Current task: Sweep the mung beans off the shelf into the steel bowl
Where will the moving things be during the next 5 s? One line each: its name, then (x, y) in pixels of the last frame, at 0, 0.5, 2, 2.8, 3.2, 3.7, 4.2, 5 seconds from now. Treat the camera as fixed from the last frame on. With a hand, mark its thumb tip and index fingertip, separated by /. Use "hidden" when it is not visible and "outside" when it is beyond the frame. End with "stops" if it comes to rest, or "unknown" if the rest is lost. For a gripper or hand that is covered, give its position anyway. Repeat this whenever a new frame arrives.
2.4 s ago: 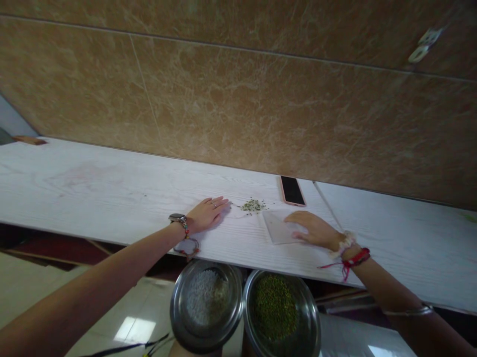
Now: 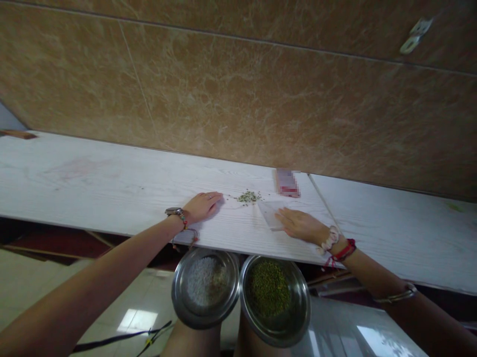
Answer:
translucent plastic scraper: (276, 214) (280, 200) (284, 190) (283, 194) (276, 197) (274, 202) (274, 204) (274, 206)
right hand: (282, 226)/(273, 218) (287, 197)/(275, 192) (292, 194)/(287, 191) (288, 190)/(281, 186) (283, 195)/(276, 194) (285, 203)/(275, 199) stops

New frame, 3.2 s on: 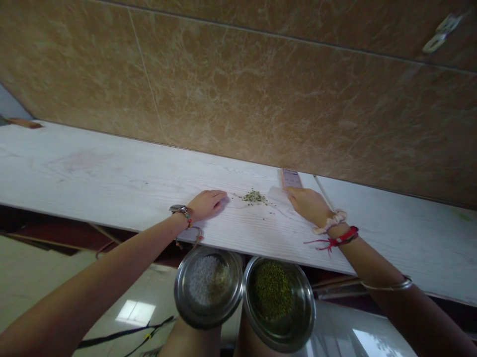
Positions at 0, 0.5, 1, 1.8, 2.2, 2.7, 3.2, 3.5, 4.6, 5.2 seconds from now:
translucent plastic scraper: (282, 197) (280, 202) (279, 205) (280, 207) (283, 213) (282, 218) (291, 220) (295, 218) (280, 253) (258, 195)
left hand: (218, 203)/(225, 198) (219, 202)/(225, 198) (219, 202)/(225, 198) (219, 201)/(225, 198) (220, 203)/(226, 199) (224, 209)/(231, 205) (224, 209)/(230, 204) (224, 209)/(230, 205) (226, 212)/(230, 204) (217, 199)/(219, 190)
right hand: (289, 196)/(282, 194) (291, 203)/(281, 199) (290, 204)/(280, 201) (290, 203)/(280, 201) (294, 210)/(283, 209) (293, 221)/(279, 219) (310, 221)/(296, 218) (312, 221)/(301, 215) (300, 259)/(281, 251) (263, 190)/(253, 191)

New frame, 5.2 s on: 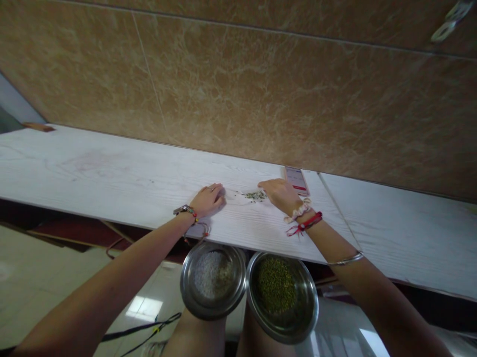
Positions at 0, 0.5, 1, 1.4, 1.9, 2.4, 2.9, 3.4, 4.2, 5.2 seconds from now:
translucent plastic scraper: (261, 192) (265, 214) (272, 227) (294, 214) (299, 217) (297, 219) (294, 229) (289, 231) (275, 234) (282, 245)
right hand: (266, 188)/(257, 189) (279, 218)/(270, 218) (292, 242)/(281, 240) (312, 219)/(298, 216) (314, 217)/(302, 215) (317, 221)/(304, 220) (312, 233)/(299, 229) (308, 235)/(295, 232) (291, 234)/(279, 234) (300, 250)/(284, 245)

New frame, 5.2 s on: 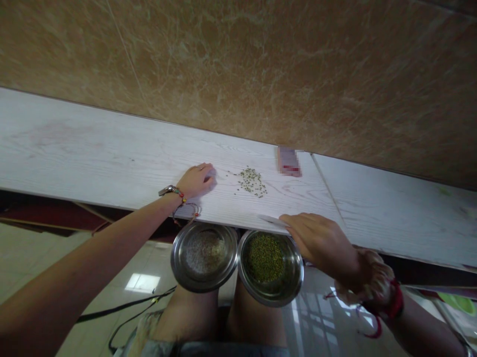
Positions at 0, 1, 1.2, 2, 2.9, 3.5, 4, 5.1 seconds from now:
translucent plastic scraper: (274, 222) (275, 202) (277, 210) (285, 213) (282, 209) (281, 215) (277, 214) (270, 203)
right hand: (292, 226)/(276, 222) (291, 203)/(279, 202) (299, 214)/(285, 212) (305, 216)/(291, 214) (301, 210)/(290, 209) (298, 216)/(288, 214) (295, 215)/(282, 213) (282, 202)/(272, 201)

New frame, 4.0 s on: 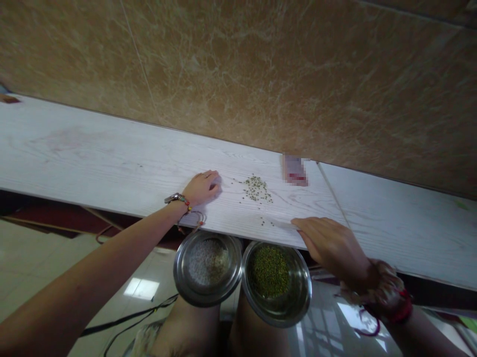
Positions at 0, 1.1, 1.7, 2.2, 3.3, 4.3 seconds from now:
translucent plastic scraper: (285, 226) (277, 213) (276, 218) (281, 223) (285, 227) (281, 222)
right hand: (304, 229)/(290, 225) (290, 213)/(279, 212) (295, 221)/(281, 217) (302, 224)/(288, 222) (303, 229)/(291, 225) (300, 220)/(287, 219)

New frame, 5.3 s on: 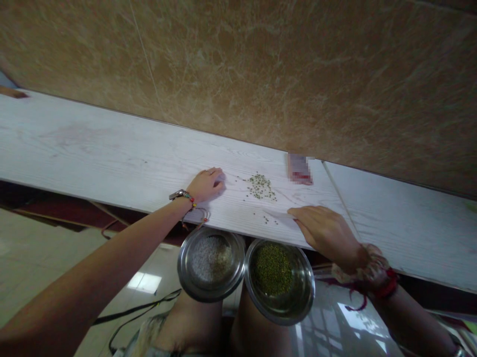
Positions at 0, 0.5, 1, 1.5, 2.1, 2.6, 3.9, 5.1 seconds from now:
translucent plastic scraper: (280, 216) (280, 209) (270, 197) (263, 205) (269, 203) (283, 218) (295, 238) (264, 182)
left hand: (220, 183)/(225, 175) (221, 183)/(225, 175) (220, 183)/(224, 175) (220, 183)/(224, 175) (220, 183)/(224, 175) (220, 183)/(224, 175) (231, 207)/(237, 196) (231, 199)/(234, 185)
right hand: (299, 216)/(287, 215) (296, 210)/(284, 207) (286, 194)/(275, 193) (282, 205)/(268, 207) (290, 199)/(275, 201) (308, 221)/(291, 222) (320, 244)/(304, 244) (273, 181)/(265, 182)

